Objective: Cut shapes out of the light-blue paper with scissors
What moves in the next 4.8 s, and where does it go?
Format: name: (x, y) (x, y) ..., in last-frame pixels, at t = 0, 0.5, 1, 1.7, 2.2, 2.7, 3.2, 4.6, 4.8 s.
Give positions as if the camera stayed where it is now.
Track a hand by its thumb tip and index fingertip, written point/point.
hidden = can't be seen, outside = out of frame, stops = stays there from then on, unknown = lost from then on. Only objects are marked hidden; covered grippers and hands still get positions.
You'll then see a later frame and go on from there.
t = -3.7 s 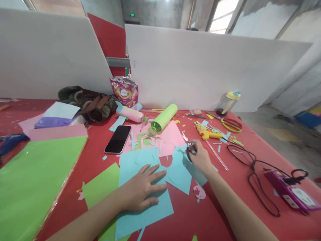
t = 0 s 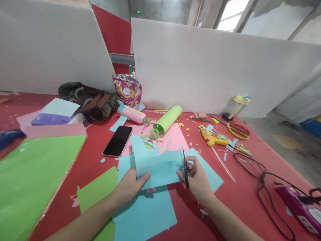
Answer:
light-blue paper piece with curved cutout: (156, 167) (154, 146) (156, 135) (157, 140) stops
left hand: (156, 172)/(152, 179) (150, 153)/(148, 151) (154, 140)/(154, 142) (154, 146)/(153, 152) (153, 145)/(151, 148) (152, 145)/(151, 148) (152, 146)/(150, 147) (152, 146)/(149, 152) (152, 147)/(149, 152)
right hand: (176, 170)/(185, 163) (182, 163)/(186, 161) (181, 168)/(179, 163) (180, 165)/(178, 165) (179, 166)/(176, 167) (179, 167)/(176, 166) (179, 168)/(176, 167) (183, 169)/(177, 166) (186, 167)/(177, 165)

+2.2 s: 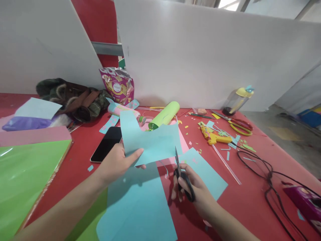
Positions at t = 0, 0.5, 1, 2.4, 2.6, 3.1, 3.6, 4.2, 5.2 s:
light-blue paper piece with curved cutout: (151, 144) (150, 144) (149, 143) (150, 144) (150, 146) (153, 149) stops
left hand: (146, 150)/(145, 153) (145, 150)/(144, 153) (145, 151)/(144, 152) (145, 151)/(143, 157) (145, 152)/(143, 157) (147, 156)/(144, 164) (149, 157)/(144, 174) (150, 158)/(145, 177) (149, 157)/(148, 167)
right hand: (178, 175)/(175, 173) (178, 175)/(175, 173) (177, 177)/(175, 174) (183, 178)/(176, 173) (186, 177)/(176, 172) (186, 175)/(178, 176) (185, 176)/(179, 173) (184, 175)/(180, 172) (182, 175)/(180, 172)

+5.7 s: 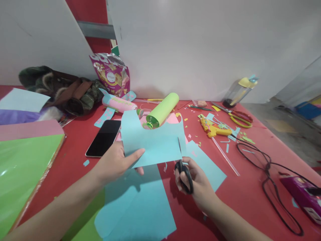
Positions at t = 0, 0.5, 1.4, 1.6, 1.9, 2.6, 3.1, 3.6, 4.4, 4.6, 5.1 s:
black-handled scissors: (182, 167) (182, 167) (181, 166) (182, 166) (184, 165) (185, 165) (184, 165) (180, 168) (189, 166) (189, 165) (194, 162)
light-blue paper piece with curved cutout: (151, 144) (151, 143) (151, 149) (153, 151) (154, 151) (155, 151) (155, 151) (149, 148) (158, 162) (158, 162) (163, 156)
left hand: (148, 151)/(146, 160) (145, 151)/(139, 169) (145, 153)/(141, 159) (146, 155)/(144, 156) (148, 155)/(147, 158) (150, 157)/(148, 164) (149, 157)/(148, 161) (144, 153)/(140, 158) (150, 163)/(141, 167) (152, 165)/(144, 170) (167, 170)/(168, 180)
right hand: (182, 170)/(180, 166) (182, 171)/(179, 166) (183, 167)/(176, 167) (184, 167)/(176, 165) (183, 167)/(175, 163) (183, 165)/(175, 164) (182, 165)/(177, 164) (182, 170)/(174, 166) (176, 171)/(184, 160) (177, 169)/(185, 160) (182, 164)/(192, 158)

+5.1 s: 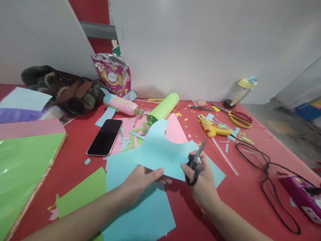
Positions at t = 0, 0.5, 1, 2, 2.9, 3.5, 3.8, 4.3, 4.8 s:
black-handled scissors: (194, 161) (186, 167) (177, 173) (173, 179) (173, 179) (171, 182) stops
light-blue paper piece with curved cutout: (164, 155) (154, 159) (138, 137) (144, 145) (145, 147) (144, 148) stops
left hand: (168, 168)/(168, 178) (162, 170)/(164, 189) (146, 148)/(142, 158) (147, 160)/(147, 159) (150, 159)/(146, 161) (147, 162)/(140, 168) (146, 162)/(137, 170) stops
right hand: (182, 163)/(192, 157) (174, 169)/(183, 162) (177, 175)/(172, 170) (175, 184)/(166, 179) (176, 184)/(164, 179) (174, 188)/(163, 182) (174, 188)/(163, 184) (173, 187)/(164, 183) (173, 190)/(164, 182)

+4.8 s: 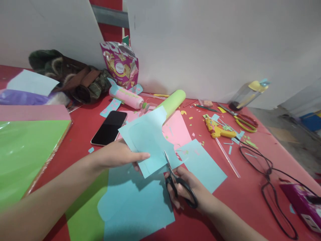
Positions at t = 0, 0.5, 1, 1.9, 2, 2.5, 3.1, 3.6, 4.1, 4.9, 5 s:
light-blue paper piece with curved cutout: (147, 142) (147, 141) (147, 142) (148, 143) (148, 143) (148, 142) (148, 145) (152, 150) (154, 154) stops
left hand: (153, 156)/(143, 163) (152, 155)/(144, 162) (152, 154)/(144, 160) (150, 156)/(147, 156) (150, 155)/(148, 155) (149, 156)/(146, 154) (147, 158)/(142, 158) (149, 162)/(151, 155) (157, 167)/(160, 159) (159, 167)/(160, 164) (158, 167)/(159, 166)
right hand: (178, 185)/(167, 178) (178, 186)/(168, 178) (177, 188)/(167, 178) (175, 191)/(167, 181) (174, 192)/(167, 180) (175, 191)/(167, 181) (184, 182)/(170, 186) (181, 182)/(169, 184) (179, 185)/(170, 182) (180, 182)/(171, 181) (179, 182)/(172, 181)

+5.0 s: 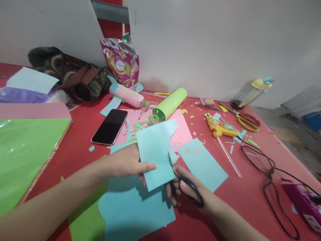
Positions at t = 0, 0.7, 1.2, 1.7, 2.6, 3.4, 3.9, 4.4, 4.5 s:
light-blue paper piece with curved cutout: (156, 155) (156, 153) (155, 153) (155, 153) (154, 154) (159, 161) stops
left hand: (159, 166)/(160, 165) (160, 165)/(161, 162) (160, 165)/(159, 164) (159, 165)/(157, 166) (160, 167)/(162, 166) (165, 174)/(170, 167) (165, 173)/(171, 163) stops

